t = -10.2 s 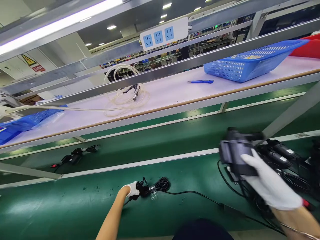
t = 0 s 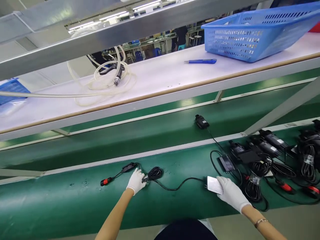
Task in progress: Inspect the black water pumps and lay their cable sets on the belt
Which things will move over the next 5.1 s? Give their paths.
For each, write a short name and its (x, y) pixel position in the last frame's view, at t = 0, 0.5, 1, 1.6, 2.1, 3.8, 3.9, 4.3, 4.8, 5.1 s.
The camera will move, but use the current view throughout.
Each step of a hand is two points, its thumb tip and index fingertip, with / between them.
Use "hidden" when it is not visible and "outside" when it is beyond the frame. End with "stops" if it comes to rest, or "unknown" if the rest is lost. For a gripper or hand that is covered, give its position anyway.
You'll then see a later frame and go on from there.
black cable set with red plug: (149, 176) (152, 143) (157, 147) (142, 151) (136, 142) (132, 135) stops
black cable set with red plug: hidden hidden hidden hidden hidden hidden hidden (250, 181) (249, 166) (200, 184)
left hand: (145, 182)/(144, 178) (152, 147)/(149, 147) (141, 154)/(137, 149) (124, 151)/(125, 163) (117, 140)/(112, 157) (155, 155)/(160, 150) (159, 160)/(164, 156) (198, 174)/(197, 168) (257, 166)/(242, 163) (191, 170)/(187, 174)
right hand: (222, 189)/(215, 177) (178, 130)/(177, 125) (159, 139)/(158, 136) (142, 150)/(147, 150) unknown

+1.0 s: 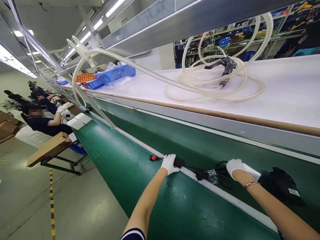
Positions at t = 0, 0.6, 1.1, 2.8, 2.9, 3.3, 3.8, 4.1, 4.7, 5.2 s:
black cable set with red plug: (205, 173) (190, 169) (209, 172) (193, 147) stops
left hand: (183, 166)/(180, 158) (172, 154)/(167, 168) (184, 150)/(170, 165) (197, 180)/(206, 180) (199, 191)/(207, 191) outside unknown
right hand: (213, 166)/(213, 161) (190, 167)/(196, 173) unknown

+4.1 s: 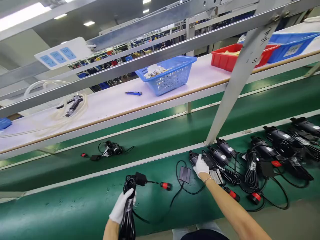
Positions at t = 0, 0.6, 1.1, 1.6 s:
black water pump: (198, 162) (212, 161) (208, 168) (239, 171)
black cable set with red plug: (130, 200) (122, 195) (130, 185) (133, 176)
left hand: (133, 186)/(134, 190) (128, 176)/(124, 177) (209, 195)/(195, 173) (172, 171)/(172, 170)
right hand: (192, 162)/(195, 158) (211, 164)/(208, 155) (208, 172)/(206, 161) (229, 172)/(231, 159)

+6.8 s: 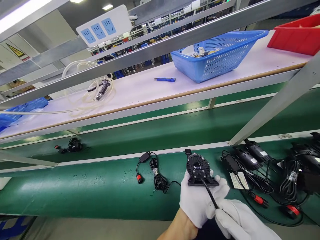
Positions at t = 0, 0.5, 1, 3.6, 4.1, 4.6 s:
black water pump: (198, 170) (208, 174) (217, 178) hidden (197, 139) (203, 119)

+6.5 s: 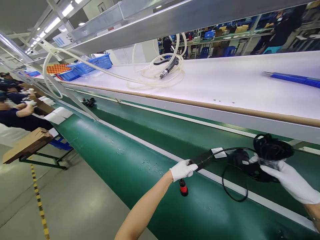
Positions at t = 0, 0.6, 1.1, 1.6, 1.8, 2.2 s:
black cable set with red plug: (260, 153) (295, 180) (290, 181) (249, 164) (226, 150) (210, 139)
left hand: (198, 164)/(194, 171) (218, 168)/(199, 189) (219, 166)/(201, 188) (192, 156)/(200, 152) (183, 140)/(193, 139) (185, 156)/(190, 156)
right hand: (256, 163)/(252, 158) (287, 186)/(279, 177) (286, 188)/(281, 185) unknown

